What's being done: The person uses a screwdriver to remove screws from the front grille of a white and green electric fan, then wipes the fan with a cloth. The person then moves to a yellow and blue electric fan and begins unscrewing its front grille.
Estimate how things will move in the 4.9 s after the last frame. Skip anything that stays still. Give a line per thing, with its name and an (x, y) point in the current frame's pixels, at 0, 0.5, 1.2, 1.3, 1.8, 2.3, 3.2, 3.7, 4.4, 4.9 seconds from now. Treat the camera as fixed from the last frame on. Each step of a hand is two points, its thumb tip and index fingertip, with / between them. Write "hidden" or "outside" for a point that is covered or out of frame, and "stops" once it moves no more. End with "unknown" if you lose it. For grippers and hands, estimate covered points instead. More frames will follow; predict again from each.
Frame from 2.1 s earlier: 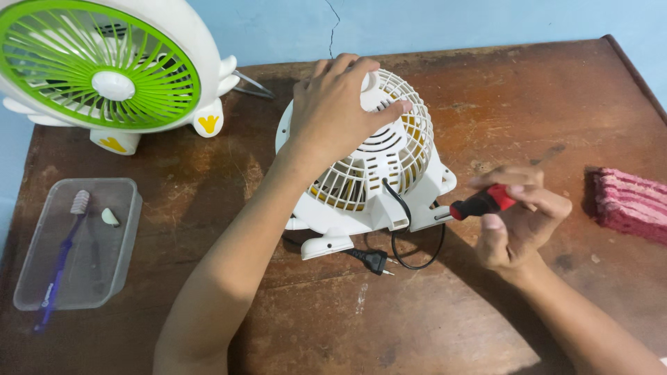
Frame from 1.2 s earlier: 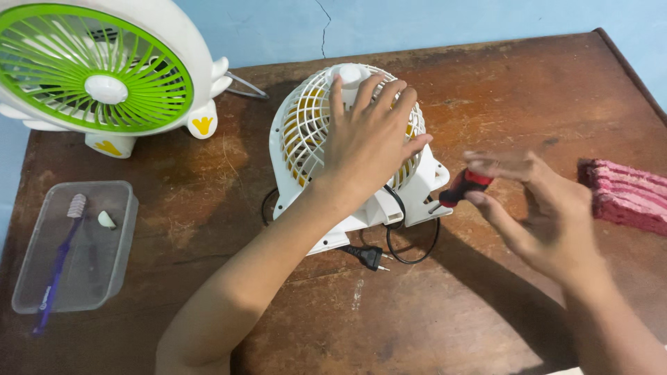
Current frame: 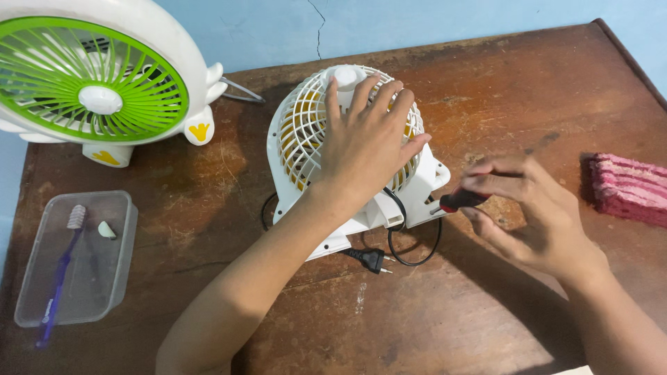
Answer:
red and black screwdriver: (463, 198) (467, 196) (473, 196) (468, 185) (537, 153) (524, 133) (498, 157) (487, 166) stops
left hand: (429, 140)/(405, 95) (428, 139)/(405, 95) (429, 138)/(406, 95) (428, 139)/(405, 95) (409, 185)/(421, 105) (379, 206)/(430, 128) (372, 207)/(432, 133) (377, 208)/(431, 135) stops
right hand: (463, 215)/(471, 179) (460, 215)/(473, 178) (456, 209)/(473, 174) (468, 206)/(479, 169) (521, 159)/(546, 129) (508, 141)/(537, 109) (485, 166)/(508, 131) (466, 178)/(508, 154) (468, 181)/(492, 151) (477, 187)/(508, 146)

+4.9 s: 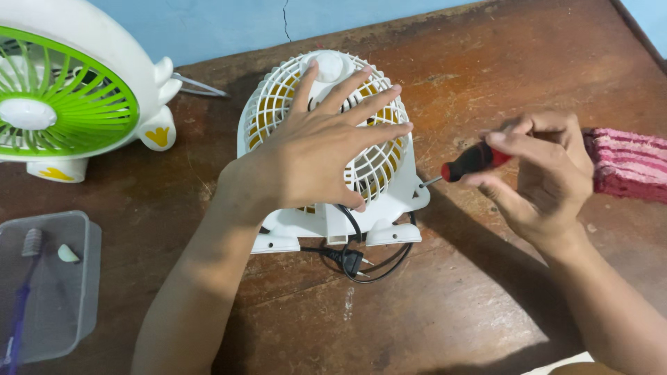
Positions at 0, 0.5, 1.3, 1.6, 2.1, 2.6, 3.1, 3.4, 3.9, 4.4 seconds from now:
red and black screwdriver: (472, 160) (469, 162) (474, 154) (461, 156) (465, 157) (479, 147) (472, 149) (469, 147) (473, 146) (477, 145)
right hand: (466, 185)/(498, 140) (466, 191)/(504, 143) (473, 168)/(515, 130) (478, 167)/(490, 129) (469, 172)/(497, 135) (476, 165)/(519, 126) (475, 165)/(517, 127) (479, 164)/(511, 132) (486, 158)/(524, 124) (487, 153)/(532, 121)

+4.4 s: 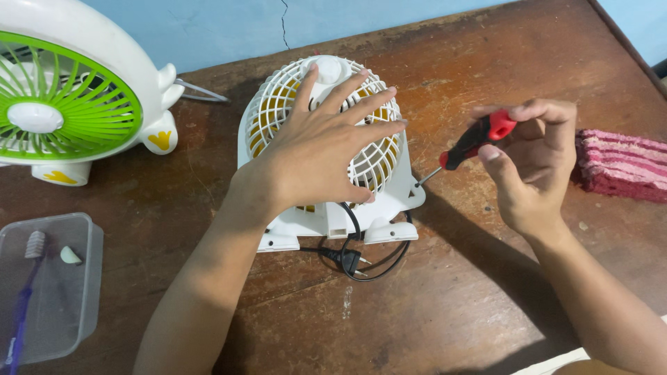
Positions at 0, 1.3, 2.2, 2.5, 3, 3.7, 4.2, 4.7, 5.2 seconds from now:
red and black screwdriver: (469, 142) (471, 141) (476, 142) (475, 138) (477, 141) (490, 137) (460, 165) (435, 178) (438, 173)
right hand: (479, 149)/(520, 117) (483, 146)/(512, 113) (484, 144)/(516, 113) (487, 145)/(523, 113) (479, 147)/(535, 108) (484, 132)/(506, 106) (445, 169)/(453, 154) (424, 189)/(428, 171) (431, 186)/(432, 169)

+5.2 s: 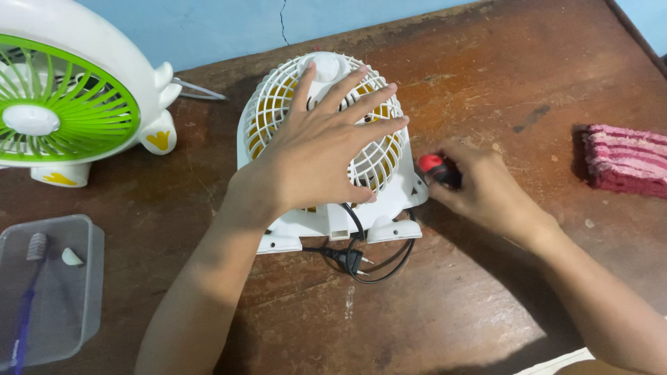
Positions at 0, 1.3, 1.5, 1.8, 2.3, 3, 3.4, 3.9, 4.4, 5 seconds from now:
red and black screwdriver: (437, 169) (499, 124) (477, 122) (447, 111) (451, 113) (451, 99) (447, 106) (443, 117) (445, 110) (456, 112)
white fan with yellow blades: (326, 152) (325, 158) (325, 157) (326, 157) (324, 157) (320, 157) (319, 157) (318, 159) stops
left hand: (370, 207)/(406, 118) (341, 206)/(371, 117) (341, 205)/(374, 117) (347, 205)/(386, 115) (364, 195)/(386, 106) (392, 176)/(374, 84) (390, 179)/(373, 86) (386, 188)/(367, 62) (386, 189)/(371, 73) (388, 190)/(372, 74)
right hand: (430, 182)/(431, 165) (492, 128)/(538, 90) (464, 130)/(510, 85) (426, 128)/(453, 68) (436, 124)/(467, 65) (440, 105)/(488, 64) (447, 110)/(474, 66) (442, 123)/(466, 85) (448, 119)/(478, 85) (456, 113)/(494, 87)

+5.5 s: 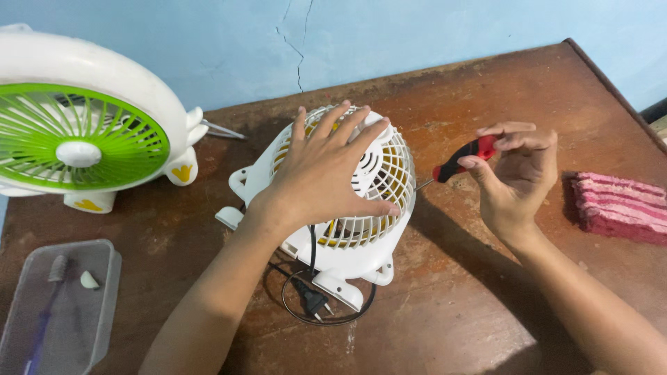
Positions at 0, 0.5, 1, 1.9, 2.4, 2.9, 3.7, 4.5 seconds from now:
red and black screwdriver: (460, 160) (457, 160) (460, 161) (447, 159) (456, 147) (469, 149) (459, 163) (449, 154)
left hand: (395, 224)/(381, 122) (392, 225)/(379, 123) (393, 227)/(382, 125) (389, 224)/(376, 121) (381, 224)/(370, 120) (374, 221)/(365, 118) (376, 222)/(369, 118) (383, 224)/(377, 120)
right hand: (464, 157)/(503, 146) (458, 164)/(495, 142) (464, 154)/(497, 138) (451, 168)/(476, 138) (466, 151)/(502, 120) (484, 156)/(523, 122) (444, 176)/(492, 149) (426, 159)/(469, 128)

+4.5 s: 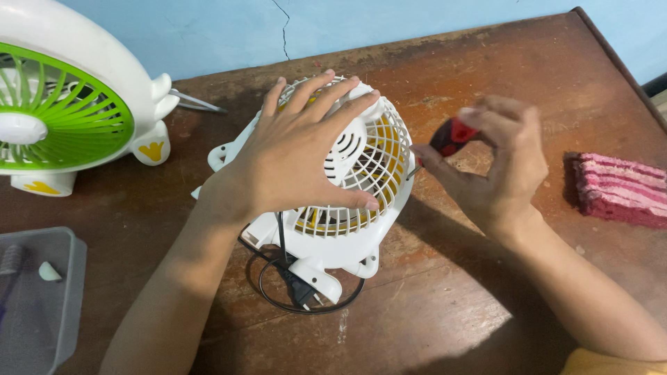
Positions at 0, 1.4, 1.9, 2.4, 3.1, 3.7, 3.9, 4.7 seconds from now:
right hand: (422, 142)/(474, 108) (451, 135)/(488, 116) (439, 139)/(480, 115) (444, 141)/(479, 117) (434, 146)/(466, 116) (441, 150)/(479, 113) (451, 149)/(483, 112) (440, 142)/(495, 102)

